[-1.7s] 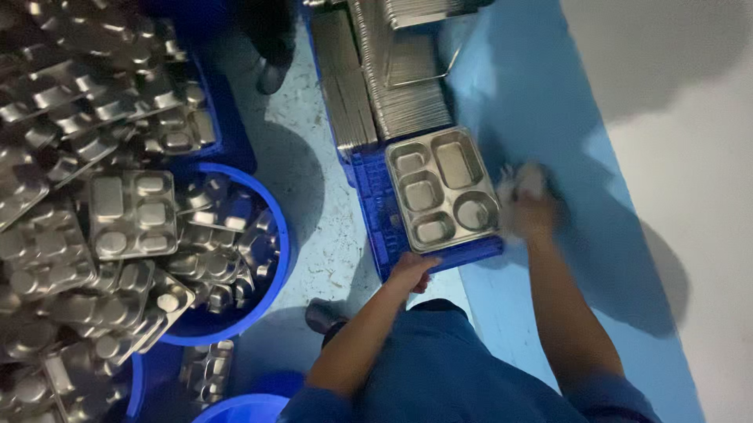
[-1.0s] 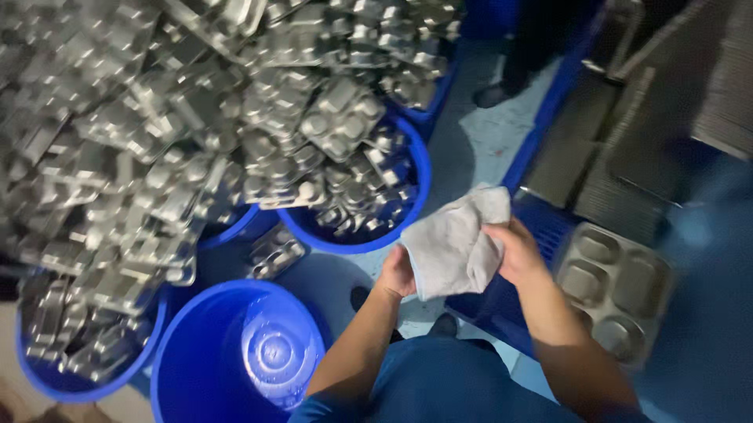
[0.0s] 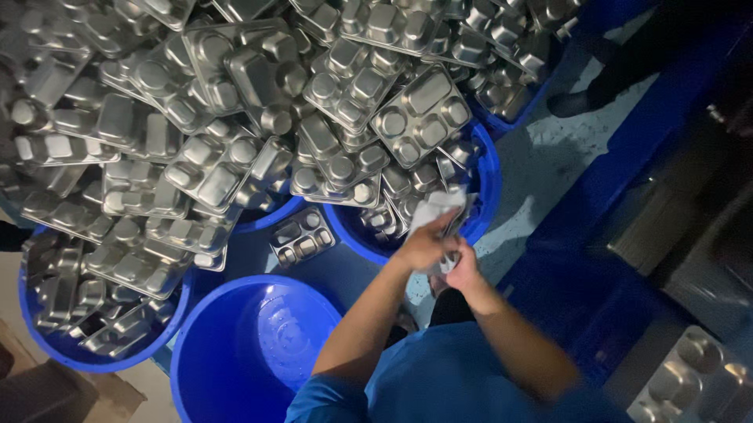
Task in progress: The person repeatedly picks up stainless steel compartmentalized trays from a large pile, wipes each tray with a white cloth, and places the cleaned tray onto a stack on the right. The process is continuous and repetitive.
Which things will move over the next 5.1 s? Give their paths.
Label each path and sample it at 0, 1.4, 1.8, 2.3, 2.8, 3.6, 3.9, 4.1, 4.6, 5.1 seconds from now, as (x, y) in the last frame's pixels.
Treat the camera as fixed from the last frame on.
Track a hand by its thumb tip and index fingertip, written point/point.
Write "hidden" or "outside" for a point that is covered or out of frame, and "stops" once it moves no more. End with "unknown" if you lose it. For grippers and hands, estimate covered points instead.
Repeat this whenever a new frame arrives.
white cloth: (438, 219) (426, 238) (496, 229) (414, 382) (418, 387) (481, 386) (442, 314) (443, 303) (442, 239) (415, 186)
steel compartment tray: (421, 116) (427, 158) (407, 203) (456, 280) (409, 368) (385, 343) (406, 353) (396, 358) (385, 392) (353, 372)
left hand: (451, 248)/(452, 217) (391, 215)/(404, 187) (358, 230)/(381, 197) (392, 335)/(411, 264) outside/(402, 339) (354, 388)/(353, 324) (387, 391)/(388, 329) (360, 395)/(369, 335) outside/(324, 355) (318, 420)/(335, 324)
right hand: (457, 236)/(442, 231) (446, 217)/(430, 214) (507, 242)/(499, 222) outside/(422, 412) (422, 413)/(417, 349) outside/(469, 377) (457, 350)/(438, 298) (447, 335)/(439, 286) (443, 246)/(432, 212) (421, 215)/(413, 194)

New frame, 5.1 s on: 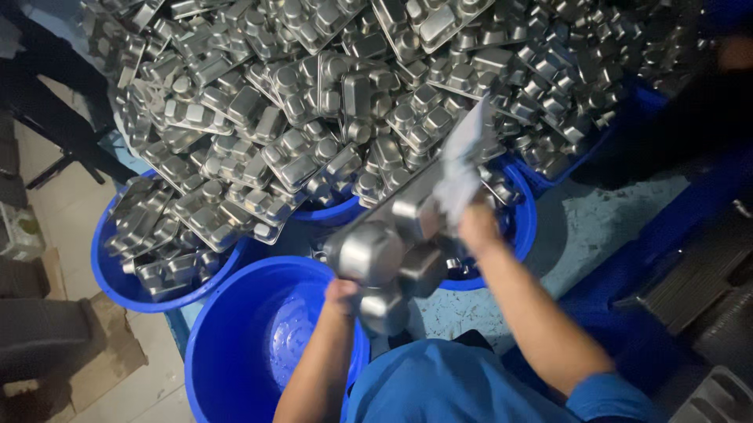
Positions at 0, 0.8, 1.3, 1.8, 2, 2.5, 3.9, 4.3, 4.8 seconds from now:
white cloth: (461, 162) (475, 219) (547, 315) (680, 377) outside (706, 365) outside outside outside
steel compartment tray: (394, 244) (378, 245) (487, 246) (594, 309) (608, 310) (629, 336) (673, 286) (687, 358) (647, 411)
left hand: (356, 280)/(381, 232) (307, 284)/(328, 240) (501, 356)/(524, 299) (529, 279)/(545, 266) (542, 299)/(572, 290) (579, 313)/(603, 306) (599, 278)/(637, 277) (614, 326)/(651, 329) (619, 377)/(621, 344)
right hand: (461, 183)/(458, 169) (464, 219)/(445, 222) (564, 299)/(528, 284) (650, 364)/(648, 360) (733, 373)/(751, 377) (673, 366)/(688, 342) (698, 411)/(716, 397) outside outside

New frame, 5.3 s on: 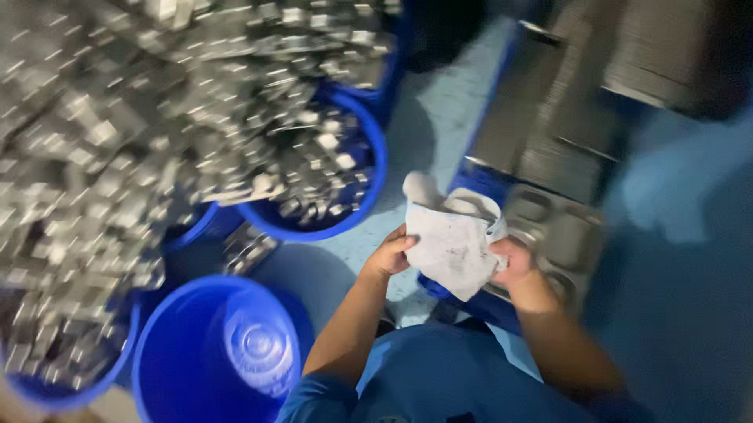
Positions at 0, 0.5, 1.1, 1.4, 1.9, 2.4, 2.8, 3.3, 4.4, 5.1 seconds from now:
white cloth: (453, 241) (259, 267) (239, 244) (226, 234) (216, 219) (253, 228) (236, 216) (226, 226) (229, 224) (241, 211)
left hand: (411, 243)/(436, 222) (263, 272)/(271, 256) (216, 245)/(217, 240) (216, 237)/(217, 235) (224, 235)/(228, 233) (242, 239)/(247, 233) (230, 247)/(202, 261) (224, 263)/(208, 259) (171, 279)/(170, 271) (209, 285)/(201, 267)
right hand: (494, 247)/(465, 224) (289, 276)/(284, 233) (248, 233)/(242, 226) (236, 226)/(226, 212) (232, 223)/(235, 223) (240, 200)/(241, 199) (244, 185)/(244, 182) (250, 193)/(239, 185) (242, 164)/(242, 158) (248, 156)/(245, 160)

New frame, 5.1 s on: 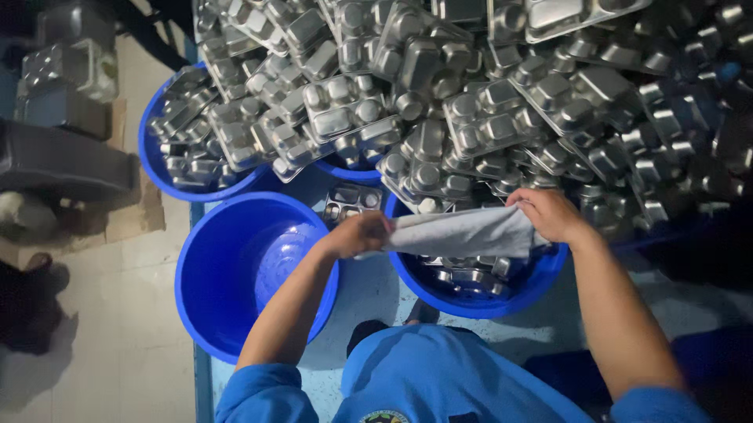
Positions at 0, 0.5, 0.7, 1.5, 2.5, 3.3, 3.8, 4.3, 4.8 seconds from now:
white cloth: (461, 231) (424, 226) (422, 230) (436, 192) (482, 118) (495, 213) (566, 222) (537, 216) (509, 209)
left hand: (379, 246)/(388, 228) (353, 250)/(356, 243) (362, 253)/(359, 242) (429, 212)/(423, 178) (456, 137)/(458, 122) (492, 231)/(490, 201) (431, 235)/(441, 226) (429, 240)/(433, 228) (431, 198)/(425, 190)
right hand: (518, 205)/(509, 202) (491, 201)/(486, 198) (476, 203)/(471, 198) (454, 166)/(452, 159) (525, 98)/(514, 91) (524, 213)/(514, 201) (655, 182)/(651, 169) (647, 188)/(646, 187) (630, 195)/(629, 193)

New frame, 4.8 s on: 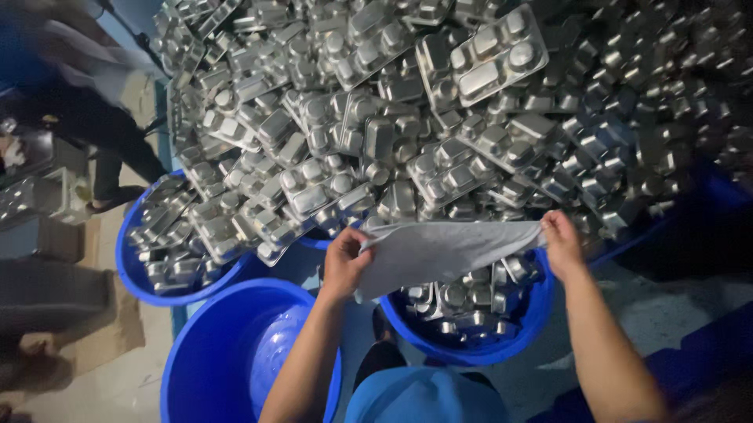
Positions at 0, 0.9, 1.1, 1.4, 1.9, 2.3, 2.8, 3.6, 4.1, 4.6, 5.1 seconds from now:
white cloth: (445, 250) (409, 226) (412, 262) (414, 248) (402, 249) (424, 207) (418, 206) (419, 223) (416, 206) (455, 213) (420, 229)
steel compartment tray: (384, 141) (384, 141) (384, 141) (384, 141) (384, 141) (384, 141) (389, 140) (380, 151) (371, 138) (397, 172) (402, 214)
left hand: (374, 253)/(368, 247) (334, 245)/(330, 230) (331, 247)/(331, 234) (360, 262)/(360, 245) (404, 255)/(406, 240) (401, 185)/(397, 173) (377, 153)/(377, 158) (354, 154)/(359, 159) (322, 152)/(334, 145) (319, 193)/(337, 186) (375, 240)/(374, 253)
right hand: (541, 222)/(540, 220) (475, 235)/(476, 209) (484, 250)/(483, 244) (461, 236)/(459, 237) (420, 255)/(421, 249) (441, 203)/(438, 202) (429, 204)/(426, 206) (430, 217)/(423, 217) (448, 191)/(429, 190) (464, 175)/(454, 184) (419, 226)/(416, 236)

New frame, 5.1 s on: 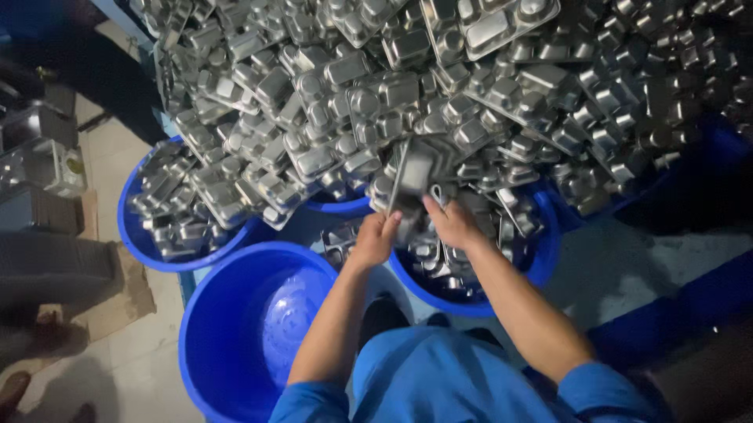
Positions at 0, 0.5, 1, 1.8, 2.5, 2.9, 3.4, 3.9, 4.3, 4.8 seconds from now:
white cloth: (438, 197) (559, 172) (417, 319) (440, 383) outside outside outside (501, 386) (394, 294) (408, 221)
steel compartment tray: (418, 182) (377, 212) (373, 246) (472, 296) (621, 330) outside outside outside hidden hidden
left hand: (393, 211)/(391, 224) (327, 247)/(340, 262) (307, 284)/(326, 285) (434, 302)/(424, 265) (494, 325)/(517, 304) outside outside (475, 380)/(490, 345) (405, 307)/(408, 279) (403, 223)/(392, 196)
right hand: (437, 194)/(433, 205) (614, 169)/(568, 132) (458, 297)/(437, 290) (445, 391)/(443, 366) outside outside outside (544, 373)/(537, 350) (409, 319)/(410, 286) (426, 229)/(413, 225)

